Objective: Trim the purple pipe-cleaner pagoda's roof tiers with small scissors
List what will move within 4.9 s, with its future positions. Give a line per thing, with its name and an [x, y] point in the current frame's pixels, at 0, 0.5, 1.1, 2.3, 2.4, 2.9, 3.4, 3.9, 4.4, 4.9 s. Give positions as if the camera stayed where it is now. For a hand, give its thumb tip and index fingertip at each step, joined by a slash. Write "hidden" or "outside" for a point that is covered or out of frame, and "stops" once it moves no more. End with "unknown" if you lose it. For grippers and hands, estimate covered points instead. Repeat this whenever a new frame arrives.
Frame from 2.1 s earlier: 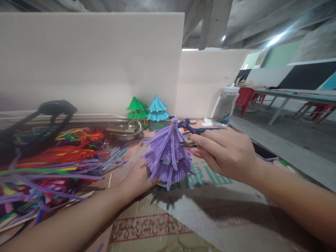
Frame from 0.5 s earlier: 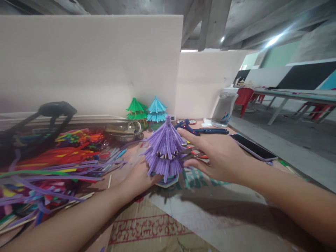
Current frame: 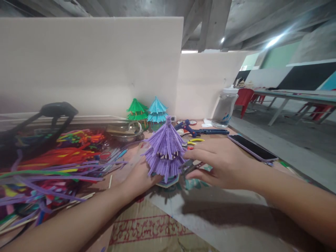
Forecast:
small metal scissors: [191, 167] [189, 158] [192, 147] [190, 142] [190, 142] [190, 143] [190, 142] [191, 142] [188, 144] [187, 149]
left hand: [163, 169]/[166, 155] [162, 170]/[166, 157] [164, 171]/[166, 156] [163, 171]/[165, 158] [164, 171]/[166, 158] [165, 171]/[168, 156] [163, 173]/[167, 161] [166, 170]/[167, 157] [163, 168]/[168, 162] [164, 168]/[169, 157]
right hand: [186, 175]/[181, 155] [187, 167]/[181, 143] [193, 152]/[188, 138] [194, 146]/[190, 140] [195, 146]/[190, 140] [195, 146]/[190, 139] [195, 145]/[190, 139] [194, 145]/[189, 137] [195, 145]/[188, 142] [190, 152]/[187, 145]

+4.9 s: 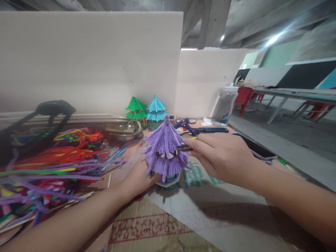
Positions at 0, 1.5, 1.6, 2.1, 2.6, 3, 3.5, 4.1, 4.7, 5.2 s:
small metal scissors: [186, 148] [188, 144] [189, 143] [190, 142] [189, 143] [189, 143] [192, 137] stops
left hand: [163, 167]/[168, 156] [165, 173]/[167, 160] [166, 175]/[170, 162] [168, 173]/[167, 153] [169, 172]/[169, 151] [168, 173]/[168, 152] [166, 168]/[163, 147] [167, 173]/[170, 158] [163, 172]/[165, 162] [163, 170]/[165, 153]
right hand: [190, 151]/[186, 144] [190, 147]/[187, 139] [193, 145]/[189, 138] [196, 145]/[190, 138] [193, 146]/[189, 139] [194, 145]/[189, 141] [198, 141]/[193, 133] [201, 138]/[193, 132] [198, 140]/[193, 133] [198, 140]/[194, 134]

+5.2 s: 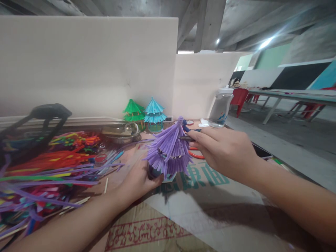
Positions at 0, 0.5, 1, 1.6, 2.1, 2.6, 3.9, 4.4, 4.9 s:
left hand: [161, 173]/[162, 155] [161, 171]/[159, 162] stops
right hand: [194, 141]/[190, 136] [194, 145]/[190, 140] [193, 144]/[189, 141] [193, 145]/[188, 141] [194, 145]/[189, 141] [191, 146]/[188, 143] [192, 145]/[187, 141] stops

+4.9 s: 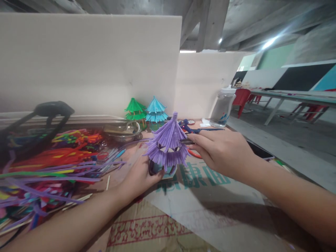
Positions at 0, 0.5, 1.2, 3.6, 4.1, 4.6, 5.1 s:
small metal scissors: [189, 141] [188, 142] [189, 142] hidden [197, 123] [192, 140] [190, 141]
left hand: [162, 168]/[161, 162] [162, 168]/[161, 161] [163, 168]/[162, 161] [167, 169]/[164, 153] [166, 169]/[161, 145] stops
right hand: [193, 144]/[190, 138] [192, 145]/[189, 140] [191, 145]/[189, 140] [183, 155]/[183, 149] [202, 128]/[196, 122] [199, 142]/[192, 137] [197, 143]/[191, 137]

